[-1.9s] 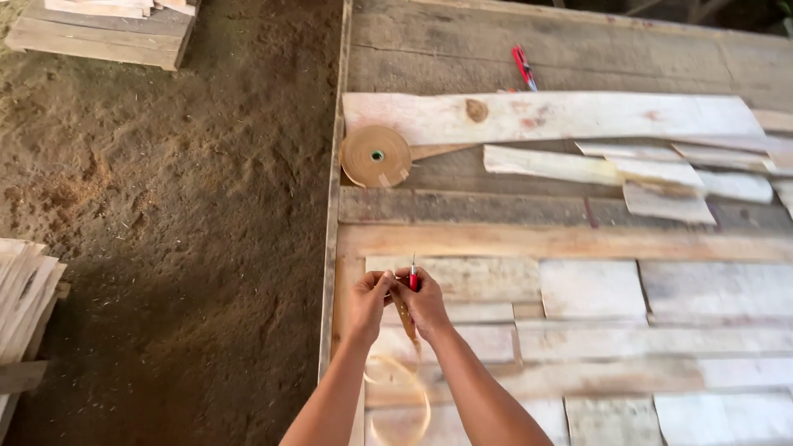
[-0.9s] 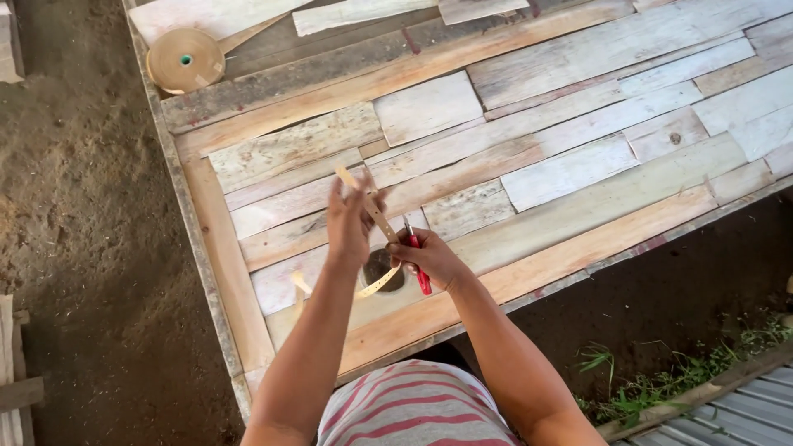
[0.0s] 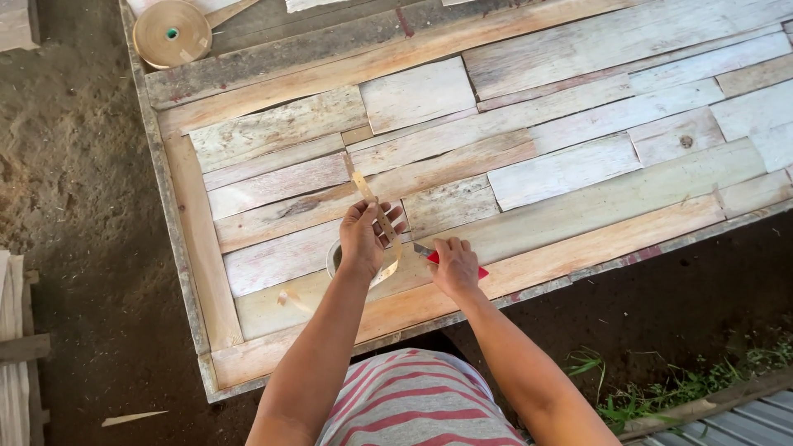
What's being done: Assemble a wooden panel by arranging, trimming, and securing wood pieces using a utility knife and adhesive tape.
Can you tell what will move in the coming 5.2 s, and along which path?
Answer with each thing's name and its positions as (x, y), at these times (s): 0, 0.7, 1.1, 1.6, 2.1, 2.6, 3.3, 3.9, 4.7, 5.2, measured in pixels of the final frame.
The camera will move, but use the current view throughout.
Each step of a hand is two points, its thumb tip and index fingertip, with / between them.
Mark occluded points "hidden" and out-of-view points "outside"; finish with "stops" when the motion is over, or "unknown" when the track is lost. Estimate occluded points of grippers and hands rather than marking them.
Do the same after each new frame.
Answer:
strip of brown paper tape: (394, 245) (326, 234) (339, 263) (338, 259) (375, 276) (469, 257) (481, 211) (354, 203) (305, 216) (312, 219)
left hand: (372, 204)/(373, 201) (272, 198)/(249, 188) (351, 298)/(359, 270) (350, 292)/(360, 270) (357, 291)/(365, 268) (370, 291)/(370, 268) (447, 238)/(429, 194) (327, 188)/(328, 190) (276, 208)/(262, 211) (368, 308)/(369, 267)
right hand: (430, 266)/(435, 246) (364, 264)/(370, 278) (362, 282)/(364, 296) (363, 277)/(368, 293) (392, 279)/(397, 292) (501, 256)/(505, 263) (478, 210)/(477, 215) (366, 203)/(363, 205) (359, 275)/(368, 262) (374, 280)/(381, 280)

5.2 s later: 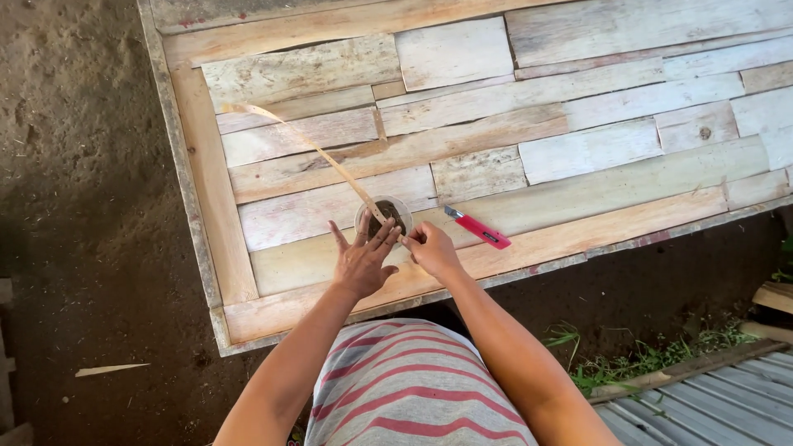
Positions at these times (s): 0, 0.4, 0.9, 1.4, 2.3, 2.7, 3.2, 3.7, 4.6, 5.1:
strip of brown paper tape: (343, 172) (343, 183) (365, 215) (464, 231) (470, 226) (480, 224) (567, 179) (496, 198) (223, 212) (213, 190)
left hand: (396, 268)/(400, 227) (395, 254)/(398, 227) (397, 252)/(399, 228) (401, 252)/(401, 229) (412, 252)/(403, 230) (409, 250)/(402, 228) (434, 244)/(413, 219) (431, 148)/(456, 140) (161, 98)/(157, 94) (171, 68)/(170, 67)
right hand: (404, 241)/(410, 242) (412, 240)/(416, 244) (436, 245)/(441, 252) (523, 229)/(522, 231) (435, 227)/(433, 219) (460, 221)/(461, 223) (572, 180)/(568, 181) (501, 178)/(497, 181) (234, 232)/(240, 233) (221, 211)/(228, 215)

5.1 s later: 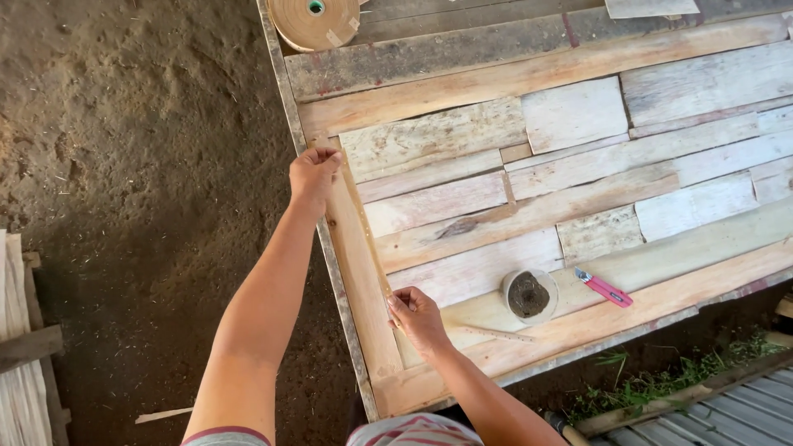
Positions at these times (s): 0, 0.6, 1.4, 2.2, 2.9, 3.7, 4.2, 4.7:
strip of brown paper tape: (383, 279) (369, 243) (367, 243) (366, 244) (377, 264) (385, 254) (376, 246) (375, 244)
left hand: (338, 156)/(335, 154) (334, 129)/(331, 124) (330, 133)/(329, 131) (367, 162)/(346, 130) (375, 160)/(353, 123) (382, 162)/(358, 128) (385, 246)/(377, 207) (381, 266)/(383, 238)
right hand: (389, 298)/(391, 299) (370, 256)/(372, 258) (367, 257)/(369, 260) (366, 256)/(369, 259) (380, 279)/(398, 261) (418, 363)/(423, 369) (411, 394)/(419, 376) (423, 399)/(420, 383)

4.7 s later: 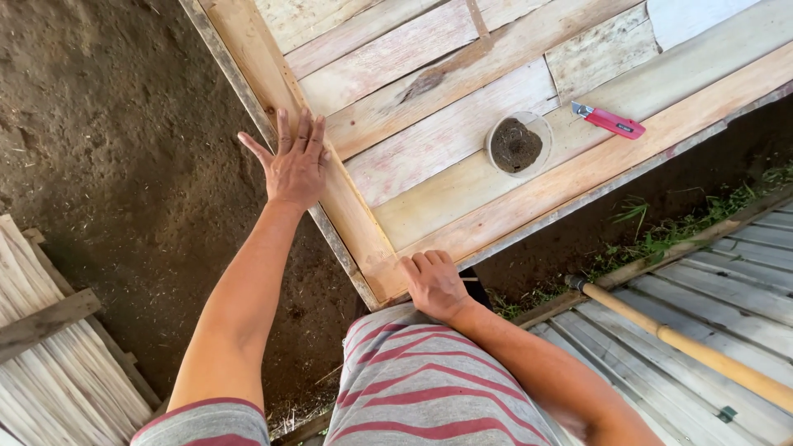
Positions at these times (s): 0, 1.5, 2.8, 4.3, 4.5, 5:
strip of brown paper tape: (315, 124) (325, 142) (326, 138) (310, 128) (305, 122) (304, 116)
left hand: (328, 149)/(323, 116) (356, 180)/(329, 135) (396, 232)/(362, 199) (391, 262)/(339, 238) (397, 258)/(331, 233) (397, 254)/(332, 234)
right hand: (411, 280)/(403, 265) (402, 283)/(389, 267) (405, 283)/(398, 281) (333, 275)/(310, 223) (353, 218)/(327, 173) (300, 212)/(274, 158)

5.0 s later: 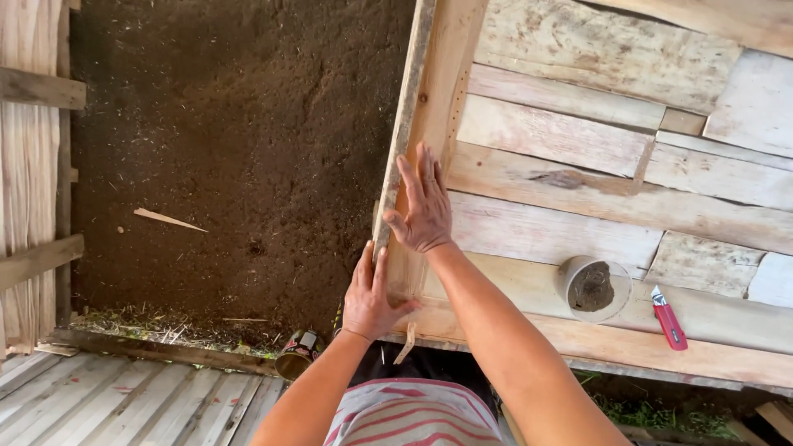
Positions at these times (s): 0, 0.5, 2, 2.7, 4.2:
strip of brown paper tape: (450, 136) (455, 152) (453, 119) (457, 103) (454, 105)
left hand: (423, 307)/(383, 248) (442, 235)/(424, 183) (434, 221)/(423, 185) stops
right hand: (384, 219)/(399, 154) (477, 149)/(481, 83) (518, 22)/outside outside outside

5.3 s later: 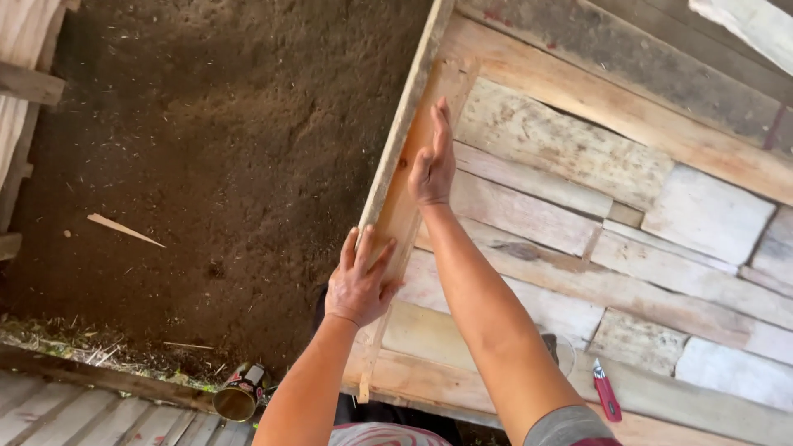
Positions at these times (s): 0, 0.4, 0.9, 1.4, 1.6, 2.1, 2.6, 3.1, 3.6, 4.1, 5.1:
red utility knife: (605, 391) (605, 391) (605, 391) (605, 391) (605, 391) (605, 391) (605, 391) (608, 389) (510, 387) (403, 382) (384, 345)
strip of brown paper tape: (416, 213) (418, 215) (416, 215) (415, 218) (414, 222) (421, 210) (422, 242) stops
left hand: (400, 280)/(394, 240) (399, 284)/(395, 243) (382, 335)/(378, 278) (373, 354)/(364, 309) (370, 352)/(362, 310) (357, 351)/(362, 318) (483, 395)/(496, 381) (532, 441)/(528, 439) (380, 382)/(377, 382) (378, 391)/(365, 395) (367, 392)/(358, 388)
right hand: (428, 157)/(434, 106) (398, 188)/(407, 139) (389, 217)/(401, 174) (352, 315)/(361, 257) (349, 315)/(357, 258) (352, 356)/(349, 301) (514, 401)/(539, 387) (598, 397)/(616, 393) (502, 394)/(507, 381) (401, 401)/(403, 375) (383, 364)/(394, 356)

